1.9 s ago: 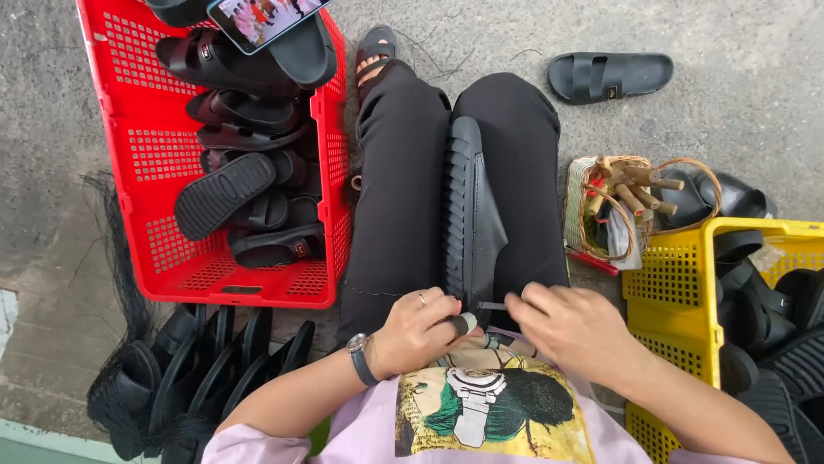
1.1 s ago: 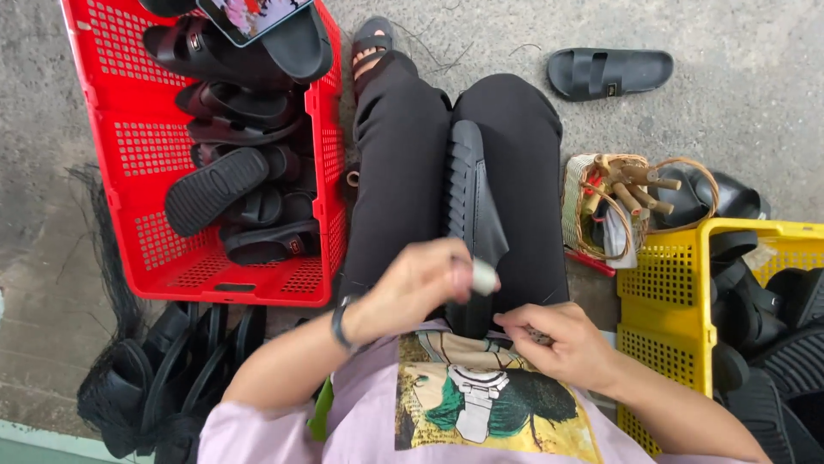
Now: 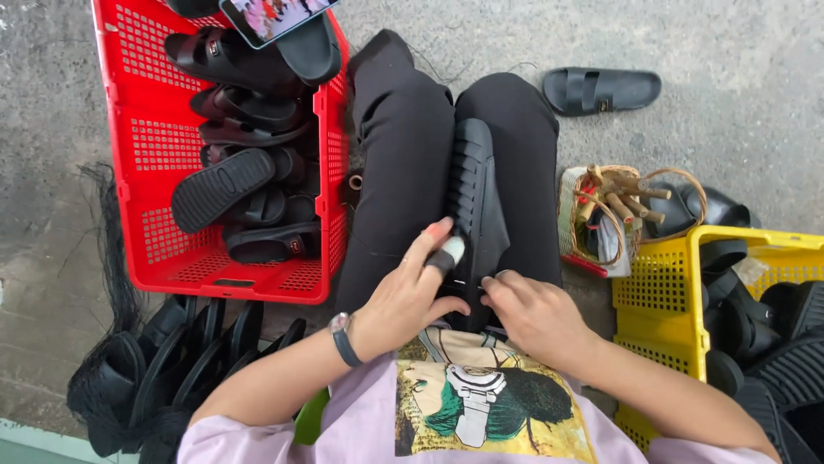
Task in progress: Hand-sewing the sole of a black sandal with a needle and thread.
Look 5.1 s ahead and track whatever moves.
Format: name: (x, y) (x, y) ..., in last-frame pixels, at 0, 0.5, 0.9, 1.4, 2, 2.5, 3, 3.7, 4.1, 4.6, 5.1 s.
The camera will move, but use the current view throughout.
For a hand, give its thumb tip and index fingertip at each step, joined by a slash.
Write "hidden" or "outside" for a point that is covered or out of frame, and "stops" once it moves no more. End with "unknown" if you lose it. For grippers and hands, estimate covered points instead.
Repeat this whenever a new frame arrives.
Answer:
wooden-handled sewing awl: (494, 290) (485, 281) (548, 286) (701, 202) (530, 327) (503, 285) (497, 288) (489, 293) (484, 284) (506, 297) (513, 301)
black sewing thread: hidden hidden (501, 282) (525, 268) (479, 285) (428, 250) (382, 219) (420, 253) (444, 275) (408, 274) (375, 272)
left hand: (474, 306)/(456, 240) (445, 283)/(438, 258) (468, 291)/(462, 281) (471, 330)/(439, 322) (457, 241)/(467, 250) (443, 243)/(430, 221) (467, 299)/(457, 225) (468, 310)/(443, 253) (438, 296)/(452, 290) (469, 301)/(451, 282) (475, 309)/(458, 300)
right hand: (496, 298)/(485, 281) (484, 292)/(472, 270) (578, 296)/(529, 271) (704, 220)/(710, 207) (513, 326)/(495, 311) (519, 294)/(484, 274) (516, 297)/(481, 278) (489, 302)/(475, 283) (491, 296)/(478, 270) (526, 316)/(487, 279) (533, 311)/(524, 298)

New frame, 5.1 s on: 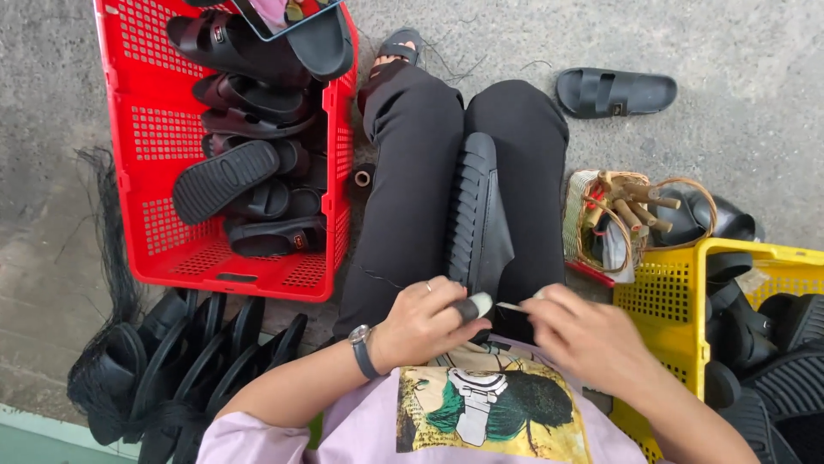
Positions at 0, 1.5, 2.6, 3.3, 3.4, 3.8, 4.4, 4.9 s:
wooden-handled sewing awl: (520, 309) (569, 297) (510, 310) (533, 309) (533, 311) (533, 321) (508, 330) hidden
black sewing thread: (384, 280) (508, 298) (392, 286) (396, 277) (393, 280) (379, 282) (381, 288) (528, 305)
left hand: (484, 319)/(468, 309) (476, 315)/(452, 314) (474, 313)/(462, 318) (488, 313)/(485, 308) (475, 309)/(474, 308) (489, 311)/(475, 300) (474, 353)/(476, 341) (467, 312)/(451, 270)
right hand: (540, 320)/(531, 307) (573, 303)/(584, 264) (527, 321)/(520, 307) (524, 324)/(522, 301) (518, 324)/(517, 304) (515, 327)/(512, 324) (491, 347)/(479, 320) (588, 314)/(607, 304)

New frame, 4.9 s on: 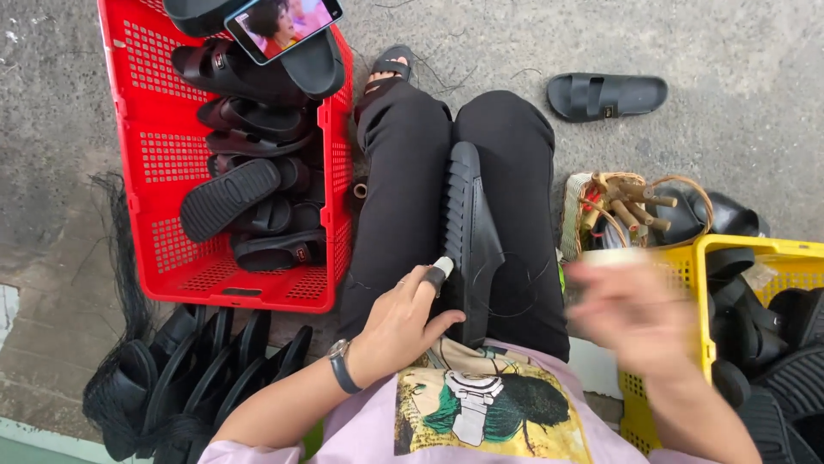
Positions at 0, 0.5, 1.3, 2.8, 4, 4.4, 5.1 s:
wooden-handled sewing awl: hidden hidden (519, 327) (492, 296) stops
black sewing thread: (518, 307) (511, 303) (470, 264) hidden hidden hidden (446, 288)
left hand: (459, 315)/(443, 273) (447, 315)/(427, 313) (448, 193)/(457, 226) (461, 322)/(460, 245) (451, 326)/(433, 303) (430, 320)/(443, 302) (447, 288)/(433, 265)
right hand: (579, 316)/(595, 304) (751, 287)/(732, 235) (499, 320)/(486, 317) (495, 313)/(480, 289) (496, 312)/(486, 283) (490, 309)/(484, 278) (488, 306)/(471, 281)

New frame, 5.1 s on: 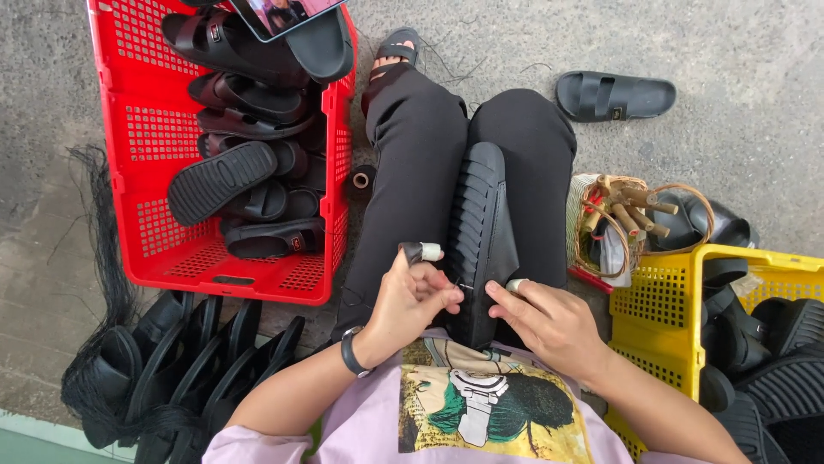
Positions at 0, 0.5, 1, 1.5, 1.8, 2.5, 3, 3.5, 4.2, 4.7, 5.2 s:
wooden-handled sewing awl: (500, 295) (557, 305) (545, 322) (533, 338) (533, 329) (509, 294) (497, 295) (506, 296) (749, 288) (541, 336) (510, 289)
black sewing thread: (456, 286) (515, 297) (531, 294) (486, 316) (483, 264) hidden hidden (467, 287) (524, 291) (491, 295) hidden
left hand: (457, 287)/(443, 262) (487, 312)/(476, 311) (482, 326)/(462, 328) (454, 295)/(466, 304) (447, 183)/(476, 203) (477, 310)/(473, 235) (474, 305)/(446, 296) (458, 309)/(458, 278) (478, 317)/(462, 317) (472, 253)/(468, 285) (448, 256)/(450, 219)
right hand: (499, 306)/(484, 281) (584, 324)/(540, 290) (710, 272)/(700, 268) (521, 339)/(508, 323) (511, 317)/(495, 309) (524, 308)/(492, 283) (498, 301)/(497, 284) (513, 309)/(501, 283) (759, 295)/(739, 278) (519, 327)/(504, 327) (526, 295)/(489, 273)

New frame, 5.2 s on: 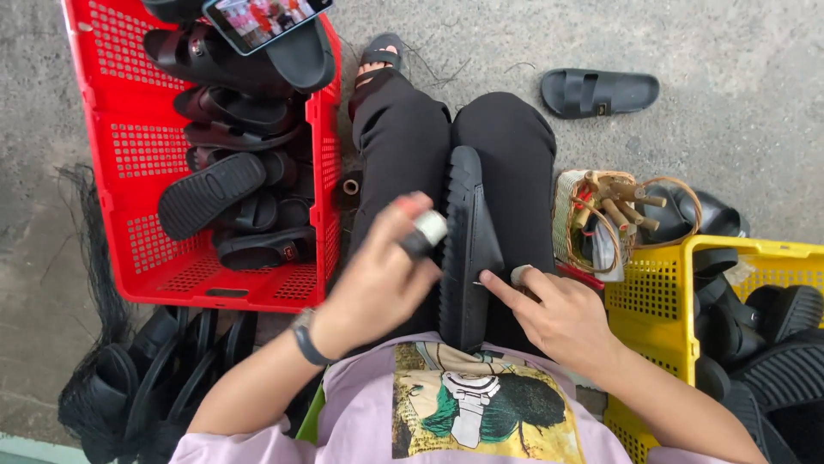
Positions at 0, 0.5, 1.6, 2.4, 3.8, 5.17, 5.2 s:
wooden-handled sewing awl: (502, 289) (491, 285) (532, 286) (523, 298) (485, 284) (552, 264) (553, 264)
black sewing thread: hidden hidden (493, 283) hidden hidden (522, 265) (516, 271)
left hand: (437, 258)/(437, 222) (463, 307)/(450, 236) (471, 308)/(458, 283) (470, 303)/(436, 299) (468, 305)/(458, 237) (469, 318)/(437, 289) (467, 314)/(433, 275)
right hand: (519, 294)/(481, 273) (499, 301)/(474, 274) (562, 309)/(521, 270) (515, 305)/(506, 266) (491, 289)/(472, 274) (587, 297)/(595, 280) (548, 300)/(558, 287)

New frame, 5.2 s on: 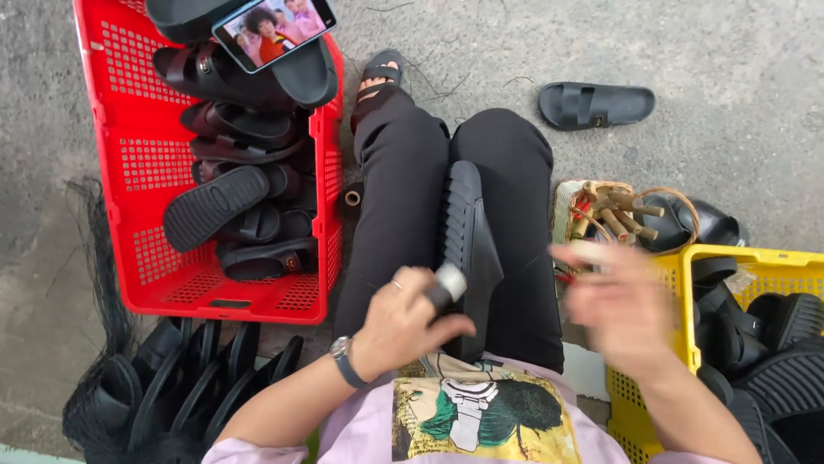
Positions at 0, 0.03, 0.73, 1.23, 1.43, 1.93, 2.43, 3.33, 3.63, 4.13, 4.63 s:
wooden-handled sewing awl: (550, 269) (552, 268) (518, 316) (497, 281) (497, 284) (485, 285) (552, 287) (535, 324) (523, 310) (498, 276) (480, 273)
black sewing thread: (520, 269) (515, 276) (461, 245) (369, 226) hidden hidden hidden (481, 306) (481, 237) (364, 225) (364, 225)
left hand: (469, 324)/(437, 294) (467, 320)/(433, 281) (411, 150)/(437, 173) (461, 292)/(448, 244) (462, 298)/(435, 267) (451, 333)/(450, 314) (470, 302)/(457, 302) (441, 285)/(448, 299) (454, 165)/(456, 208) (453, 280)/(438, 237) (462, 291)/(430, 263)
right hand: (585, 301)/(593, 284) (547, 304)/(557, 292) (500, 303)/(482, 289) (518, 289)/(475, 264) (511, 295)/(481, 272) (491, 293)/(478, 271) (570, 312)/(530, 278) (514, 326)/(502, 312) (502, 301)/(485, 298) (516, 281)/(474, 262) (489, 287)/(467, 266)

